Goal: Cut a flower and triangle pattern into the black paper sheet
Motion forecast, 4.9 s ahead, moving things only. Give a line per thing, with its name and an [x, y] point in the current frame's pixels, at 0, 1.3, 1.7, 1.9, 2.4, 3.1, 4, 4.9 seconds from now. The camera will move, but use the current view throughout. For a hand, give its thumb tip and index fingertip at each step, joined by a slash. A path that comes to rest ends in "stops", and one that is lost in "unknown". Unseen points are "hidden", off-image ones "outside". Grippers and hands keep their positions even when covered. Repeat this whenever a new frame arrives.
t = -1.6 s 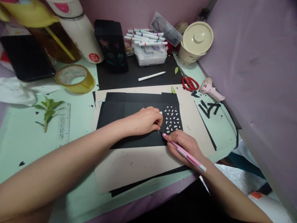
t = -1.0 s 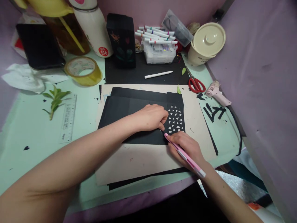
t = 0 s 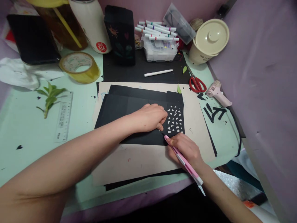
pink craft knife: [183, 160] [183, 158] [188, 157] [187, 157] [186, 158] [185, 160] [184, 158] [191, 153]
left hand: [161, 129]/[159, 125] [161, 129]/[159, 125] [162, 129]/[158, 125] [162, 129]/[158, 125] [162, 130]/[159, 125] [162, 130]/[159, 125] [161, 130]/[159, 125] [163, 118]/[162, 122]
right hand: [169, 143]/[167, 146] [168, 142]/[165, 144] [172, 143]/[169, 145] [171, 143]/[167, 146] [170, 142]/[166, 143] [169, 143]/[168, 148] [168, 142]/[166, 143] [179, 140]/[175, 134]

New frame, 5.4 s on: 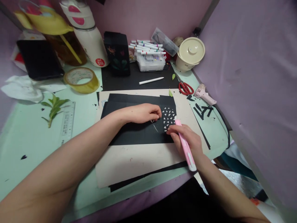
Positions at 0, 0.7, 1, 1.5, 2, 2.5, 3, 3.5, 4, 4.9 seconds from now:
pink craft knife: [185, 145] [193, 146] [189, 141] [192, 134] [181, 134] [177, 151] [188, 183] [198, 202] [194, 191] [221, 135]
black paper sheet with cutouts: [139, 119] [140, 121] [139, 121] [138, 117] [134, 108] [138, 121] [154, 133] [153, 148] [147, 145] [136, 126]
left hand: [158, 118]/[159, 120] [148, 121]/[153, 113] [151, 135]/[158, 113] [151, 131]/[158, 109] [140, 124]/[150, 107] [134, 135]/[136, 114] [154, 199]/[153, 188] [152, 172]/[150, 159] [150, 167]/[148, 159] [150, 152]/[151, 134]
right hand: [171, 133]/[167, 129] [174, 133]/[168, 129] [169, 131]/[165, 129] [173, 127]/[172, 123] [165, 134]/[168, 125] [163, 158]/[165, 142] [176, 168]/[173, 171] [189, 185]/[185, 193] [186, 176]/[182, 183] [200, 128]/[185, 120]

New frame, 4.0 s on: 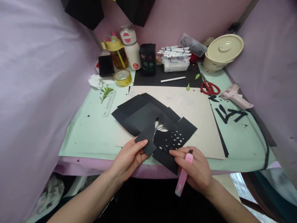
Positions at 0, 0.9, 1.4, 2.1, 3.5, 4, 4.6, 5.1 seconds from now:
pink craft knife: [184, 174] [220, 122] [184, 94] [177, 107] [175, 105] [175, 103] stops
black paper sheet with cutouts: [154, 127] [150, 113] [147, 105] [144, 105] stops
left hand: [150, 139]/[151, 135] [155, 133]/[160, 121] [156, 124]/[157, 113] [154, 121]/[155, 111] [155, 129]/[159, 114] stops
right hand: [181, 161]/[173, 162] [199, 114]/[187, 107] [168, 93]/[163, 97] [164, 106]/[165, 107] stops

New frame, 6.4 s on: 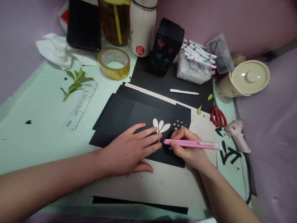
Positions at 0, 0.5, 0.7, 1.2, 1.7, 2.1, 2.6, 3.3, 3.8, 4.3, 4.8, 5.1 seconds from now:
pink craft knife: [192, 144] [192, 143] [193, 143] [193, 144] [192, 143] [193, 141] [194, 139] [193, 141] [195, 140] [194, 139] [193, 133] [193, 133]
left hand: [154, 170]/[162, 146] [155, 169]/[162, 145] [154, 170]/[162, 145] [154, 170]/[162, 146] [154, 170]/[162, 146] [154, 170]/[163, 146] [154, 168]/[162, 146] [154, 169]/[162, 145] [154, 169]/[162, 146] [153, 168]/[162, 146] [156, 167]/[165, 142] [156, 158]/[163, 143]
right hand: [170, 142]/[176, 144] [170, 141]/[177, 143] [170, 141]/[177, 144] [171, 141]/[177, 143] [170, 142]/[176, 144] [170, 140]/[177, 143] [172, 138]/[178, 141] [171, 141]/[177, 143] [172, 138]/[178, 141] [173, 137]/[178, 140] [173, 138]/[174, 138] [173, 137]/[175, 138]

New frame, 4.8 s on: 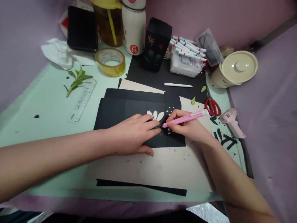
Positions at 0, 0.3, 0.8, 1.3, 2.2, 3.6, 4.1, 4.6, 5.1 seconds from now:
pink craft knife: [186, 118] [185, 119] [186, 118] [188, 127] [189, 132] [187, 137] [187, 138] [186, 145] [186, 143]
black paper sheet with cutouts: [140, 120] [140, 118] [139, 118] [139, 118] [139, 118] [134, 132] [135, 141] [137, 139] [138, 141]
left hand: [153, 152]/[161, 131] [152, 144]/[159, 131] [153, 143]/[159, 131] [150, 144]/[159, 130] [150, 141]/[159, 130] [150, 135]/[160, 128] [151, 133]/[160, 128] [150, 131]/[160, 127] [151, 134]/[160, 128]
right hand: [167, 125]/[169, 125] [167, 124]/[170, 125] [169, 124]/[172, 125] [167, 125]/[165, 126] [168, 126]/[169, 130] [167, 127]/[167, 131] [168, 128]/[168, 131] [169, 131]/[169, 136] [168, 131]/[169, 134]

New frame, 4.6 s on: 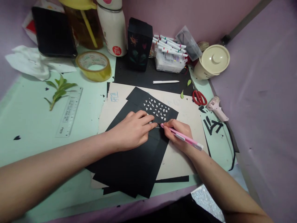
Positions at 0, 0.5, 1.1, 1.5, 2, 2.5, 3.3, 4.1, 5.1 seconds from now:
pink craft knife: [182, 136] [182, 135] [181, 136] [180, 139] [177, 143] [178, 143] [180, 139] [180, 137] [170, 133]
right hand: [165, 126]/[165, 131] [164, 127]/[165, 130] [163, 126]/[167, 132] [164, 126]/[165, 132] [164, 127]/[165, 135] [164, 128]/[165, 135] [166, 127]/[166, 133] [165, 126]/[164, 133] [161, 125]/[158, 119]

